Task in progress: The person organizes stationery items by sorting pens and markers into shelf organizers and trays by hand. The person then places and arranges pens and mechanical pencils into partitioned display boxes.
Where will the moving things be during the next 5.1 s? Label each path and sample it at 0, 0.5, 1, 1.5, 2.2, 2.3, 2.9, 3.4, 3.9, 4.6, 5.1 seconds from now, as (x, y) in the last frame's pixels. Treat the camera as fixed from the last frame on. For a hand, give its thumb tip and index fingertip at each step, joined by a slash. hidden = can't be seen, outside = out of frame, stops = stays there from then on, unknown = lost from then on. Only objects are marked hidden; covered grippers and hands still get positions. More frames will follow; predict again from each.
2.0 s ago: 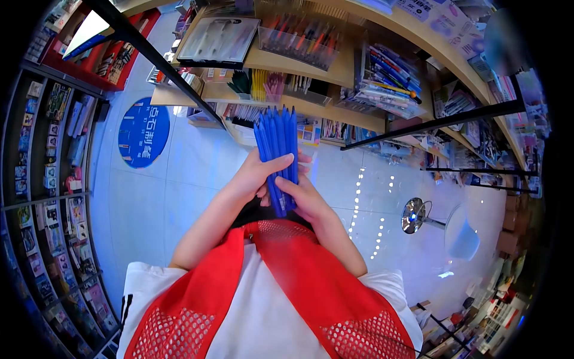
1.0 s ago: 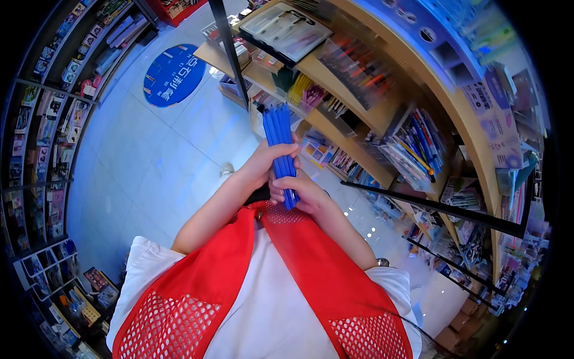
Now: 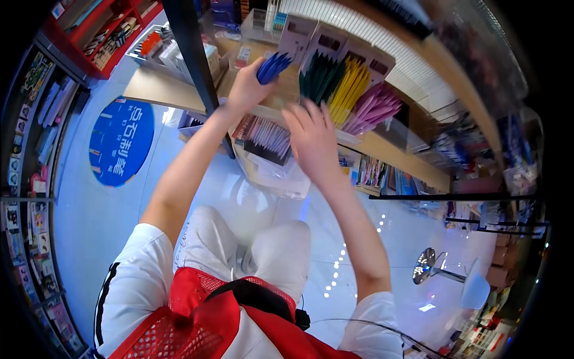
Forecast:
bunch of blue pens: (271, 69) (285, 73) (286, 84) (268, 67) (289, 79) (290, 77) (289, 77) (292, 77) (289, 68) (290, 188) (288, 231)
left hand: (278, 77)/(273, 64) (266, 84)/(271, 71) (269, 97)/(274, 75) (281, 62)/(279, 56) (295, 92)/(294, 84) (291, 94)/(292, 84) (292, 92)/(296, 84) (295, 97)/(295, 92) (290, 89)/(287, 82) (294, 220)/(294, 213) (282, 248)/(284, 246)
right hand: (298, 133)/(292, 114) (302, 113)/(298, 109) (304, 115)/(299, 105) (300, 163)/(303, 153) (302, 206)/(312, 196) (302, 207)/(311, 195) (285, 197)/(292, 183) (265, 170)/(271, 153) (283, 196)/(292, 182) (305, 207)/(289, 191) (281, 227)/(284, 213)

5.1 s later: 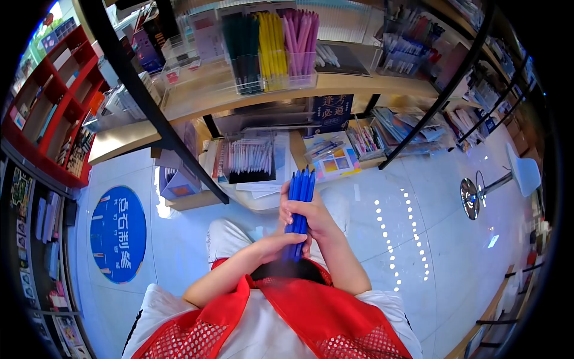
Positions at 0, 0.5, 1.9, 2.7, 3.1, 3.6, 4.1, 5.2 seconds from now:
bunch of blue pens: (299, 211) (266, 190) (209, 61) (198, 61) (196, 57) (196, 65) (207, 60) (210, 68)
left hand: (305, 237)/(308, 237) (282, 226)/(278, 215) (208, 69)/(212, 73) (214, 74)/(214, 69) (208, 72)/(206, 65) (211, 72)/(209, 68) (215, 77)/(209, 73) (205, 67)/(211, 69)
right hand: (285, 204)/(281, 189) (243, 196)/(244, 179) (202, 58)/(221, 42) (200, 84)/(209, 58) (176, 68)/(192, 48) (176, 61)/(184, 52) (189, 46)/(195, 45) (204, 24)/(205, 18)

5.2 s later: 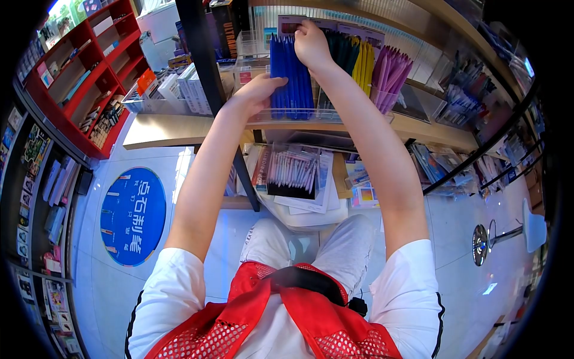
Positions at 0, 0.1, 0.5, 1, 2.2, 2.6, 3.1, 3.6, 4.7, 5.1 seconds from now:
left hand: (287, 77)/(291, 80) (289, 78)/(292, 80) (291, 78)/(295, 81) (279, 80)/(280, 84) (281, 78)/(271, 77) (274, 82)/(270, 86) (273, 80)/(266, 84) (263, 77)/(253, 79) (256, 104)/(255, 85) (253, 103)/(256, 82)
right hand: (294, 30)/(294, 23) (300, 28)/(299, 18) (294, 97)/(299, 72) (278, 115)/(293, 81) (263, 105)/(297, 75) (265, 109)/(297, 78) (256, 111)/(284, 76) (254, 108)/(282, 75) (284, 121)/(288, 98) (273, 118)/(268, 110)

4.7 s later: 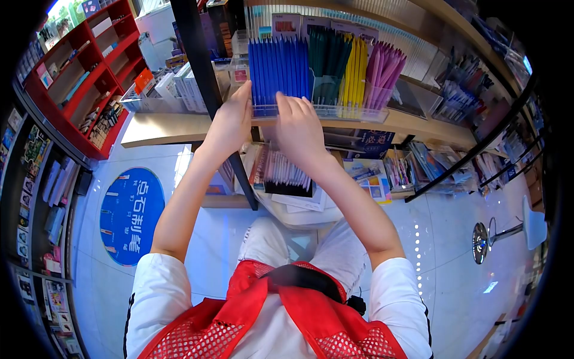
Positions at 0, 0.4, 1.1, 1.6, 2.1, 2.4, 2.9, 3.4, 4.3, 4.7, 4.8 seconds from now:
left hand: (250, 101)/(249, 82) (248, 100)/(251, 80) (254, 107)/(250, 84) (267, 96)/(264, 73) (271, 109)/(251, 88) (271, 110)/(254, 91) (270, 110)/(256, 88) (279, 110)/(272, 82) (454, 207)/(445, 144) unknown
right hand: (278, 117)/(282, 94) (267, 115)/(262, 107) (273, 107)/(289, 80) (265, 105)/(274, 72) (273, 110)/(283, 80) (273, 108)/(284, 80) (275, 116)/(286, 82) (302, 145)/(320, 101) (503, 72)/(492, 56) unknown

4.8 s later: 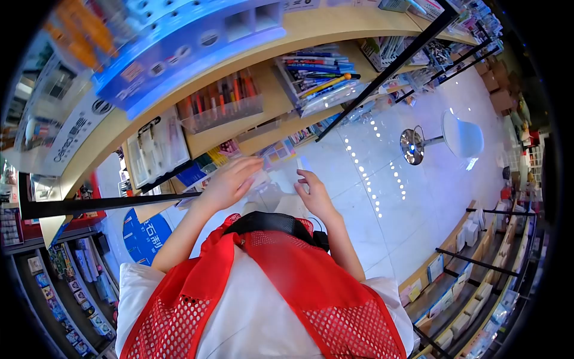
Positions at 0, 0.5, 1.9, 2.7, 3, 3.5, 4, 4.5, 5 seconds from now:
single blue pen: hidden hidden hidden (295, 72) (291, 84) (237, 230) (180, 177) (172, 169) hidden
left hand: (252, 180)/(260, 163) (295, 98)/(294, 99) (295, 91)/(293, 92) (295, 77)/(296, 70) (283, 91)/(282, 78) (226, 249)/(225, 239) (196, 227)/(189, 219) (192, 183)/(176, 180) (188, 181)/(175, 178)
right hand: (297, 183)/(301, 169) (369, 107)/(363, 94) (379, 132)/(373, 123) (371, 142)/(364, 133) (354, 153)/(346, 144) (244, 218)/(240, 220) (178, 175)/(180, 174) (166, 167)/(166, 159) (180, 176)/(176, 169)

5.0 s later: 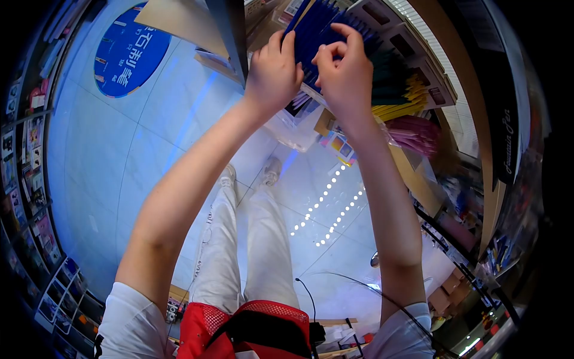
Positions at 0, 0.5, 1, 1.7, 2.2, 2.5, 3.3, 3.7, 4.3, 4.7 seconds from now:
clear tiered organizer of assorted pens: hidden hidden (456, 197) (456, 197) (456, 197) (453, 203) (446, 208) (444, 213) stops
left hand: (297, 65)/(291, 33) (293, 64)/(291, 28) (269, 137)/(287, 101) (324, 233)/(339, 216) (374, 229)/(392, 220) (402, 208)/(421, 198) (427, 217)/(439, 208) (430, 215)/(436, 210) (424, 217)/(432, 207) (422, 207)/(417, 195)
right hand: (319, 49)/(330, 32) (309, 80)/(322, 57) (430, 170)/(445, 164) (409, 181)/(410, 180) (420, 216)/(434, 213) (438, 216)/(448, 211) (435, 218)/(437, 217) (430, 223)/(431, 224) (427, 226)/(428, 227) (427, 234)/(431, 231)

